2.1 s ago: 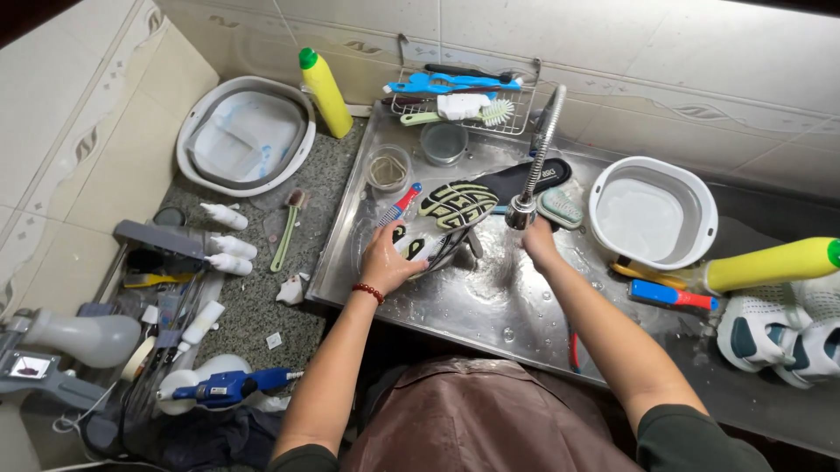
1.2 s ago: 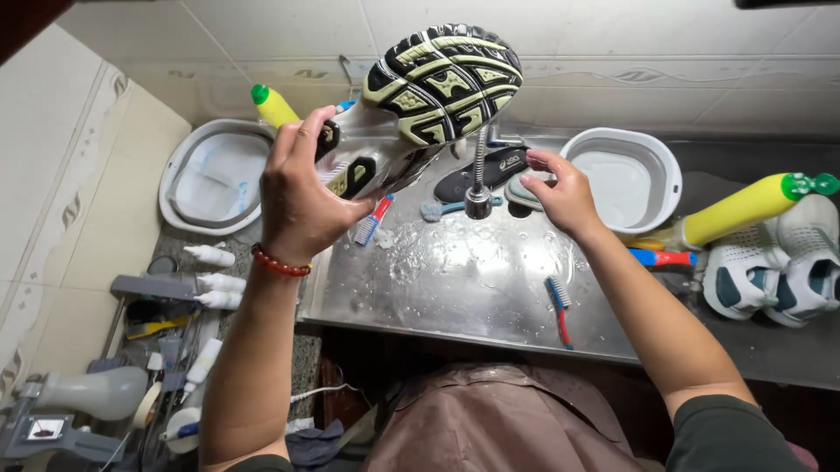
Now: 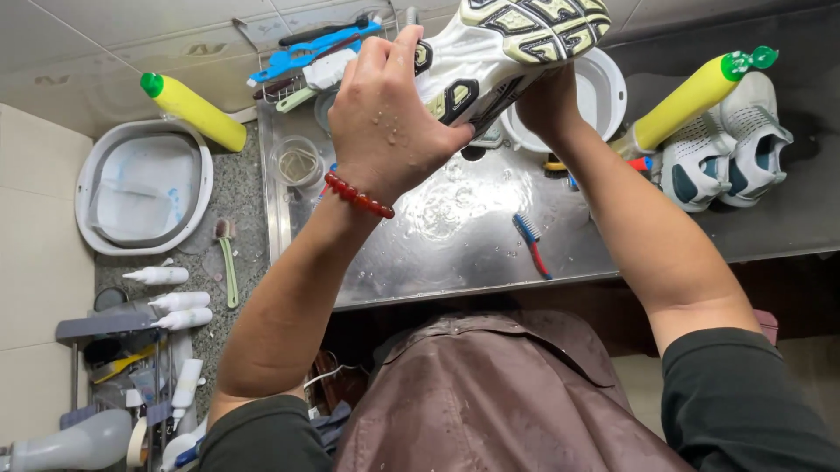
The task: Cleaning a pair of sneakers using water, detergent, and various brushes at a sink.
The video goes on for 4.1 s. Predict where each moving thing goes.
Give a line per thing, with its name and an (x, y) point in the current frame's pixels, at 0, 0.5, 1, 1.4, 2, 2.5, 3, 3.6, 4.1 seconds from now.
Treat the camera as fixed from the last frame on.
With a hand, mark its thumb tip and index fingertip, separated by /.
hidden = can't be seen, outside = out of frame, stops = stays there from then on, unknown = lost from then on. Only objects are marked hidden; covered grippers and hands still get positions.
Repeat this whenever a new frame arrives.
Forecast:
grey mesh sneaker with black and green sole: (499, 55) (474, 85) (493, 105) (478, 104) (463, 123) (443, 106) (462, 122) (472, 177) (445, 172)
left hand: (465, 122)/(415, 32) (442, 153)/(391, 75) (422, 173)/(404, 147) (399, 86)/(446, 73) (418, 130)/(441, 124) (398, 131)/(427, 128) (413, 133)/(438, 124) (434, 158)/(452, 159) (421, 163)/(436, 156)
right hand: (520, 65)/(516, 48) (489, 105)/(494, 83) (517, 114)/(471, 96) (538, 60)/(469, 52) (493, 123)/(467, 121) (503, 112)/(460, 108) (519, 130)/(488, 125) (479, 162)/(465, 160) (487, 157)/(470, 157)

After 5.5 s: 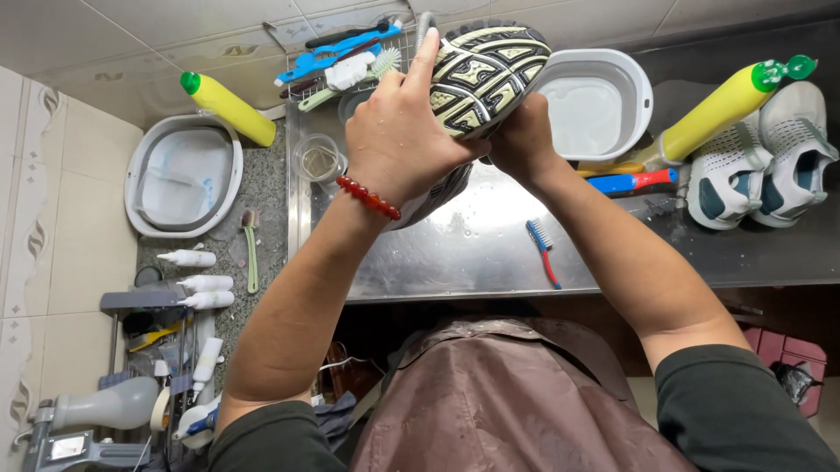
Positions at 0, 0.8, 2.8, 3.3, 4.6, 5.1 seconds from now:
grey mesh sneaker with black and green sole: (470, 105) (453, 151) (533, 165) outside outside outside
left hand: (484, 151)/(429, 29) (436, 192)/(419, 92) (522, 232)/(530, 191) outside outside outside
right hand: (465, 114)/(466, 100) (509, 195)/(509, 152) (616, 347)/(644, 306) outside outside outside

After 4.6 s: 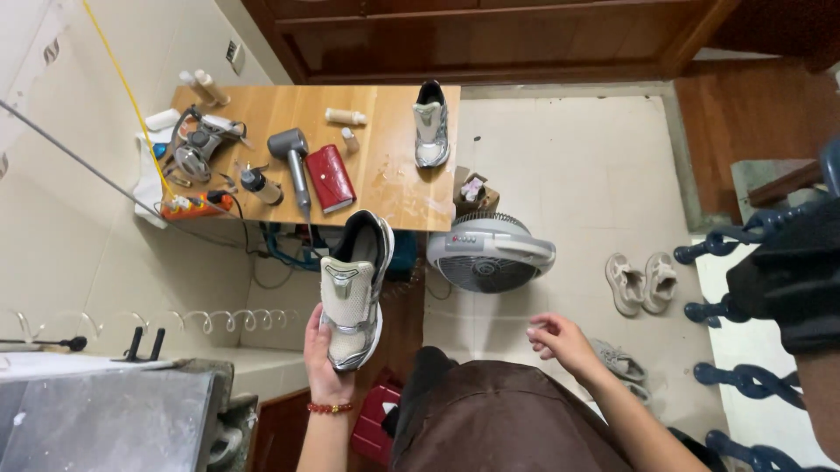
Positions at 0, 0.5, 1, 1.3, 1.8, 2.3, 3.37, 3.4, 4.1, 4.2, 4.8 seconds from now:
grey mesh sneaker with black and green sole: (354, 291) (334, 221) (388, 170) (441, 139) (463, 135) (445, 136) (297, 102) (297, 102) hidden hidden hidden
grey mesh sneaker with black lining: (430, 126) (433, 131) (474, 136) (525, 124) (499, 122) (333, 102) (333, 102) (333, 102) hidden hidden hidden
left hand: (325, 324)/(325, 305) (323, 252)/(326, 240) (361, 199)/(367, 190) (414, 155)/(415, 148) (447, 165)/(443, 164) (449, 184)/(438, 175) (333, 458)/(342, 456) (327, 468)/(336, 466) outside outside outside
right hand: (530, 331)/(528, 324) (410, 180)/(452, 163) (455, 177)/(487, 159) (506, 171)/(533, 164) (490, 181)/(523, 163) (486, 202)/(501, 198) (430, 294)/(429, 307) (420, 297)/(420, 309) outside outside outside

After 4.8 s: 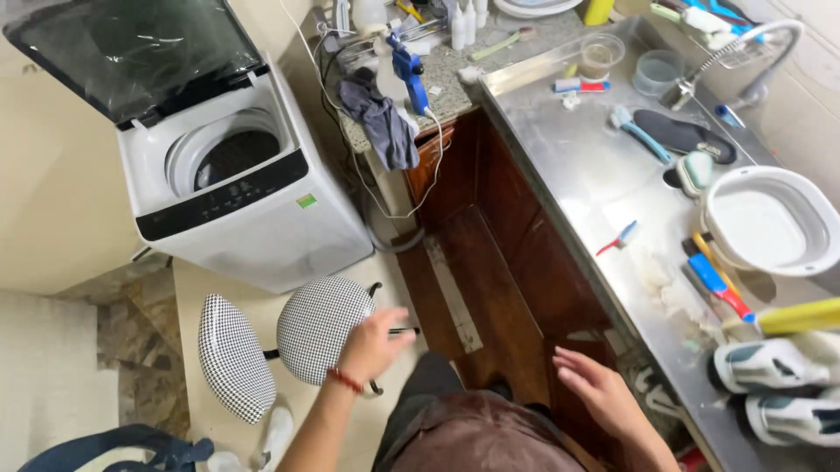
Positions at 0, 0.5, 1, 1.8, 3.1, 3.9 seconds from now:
grey-purple cloth: (381, 121) (360, 74) (351, 95) (494, 61) (435, 103) (333, 74)
left hand: (411, 337)/(403, 315) (361, 91)/(344, 77) (332, 79)/(331, 93) (493, 45)/(492, 44) (418, 83)/(427, 94) (355, 101)/(351, 87)
right hand: (561, 370)/(559, 351) (510, 208)/(509, 207) (511, 193)/(512, 196) (509, 53)/(529, 14) (440, 125)/(436, 116) (494, 216)/(497, 218)

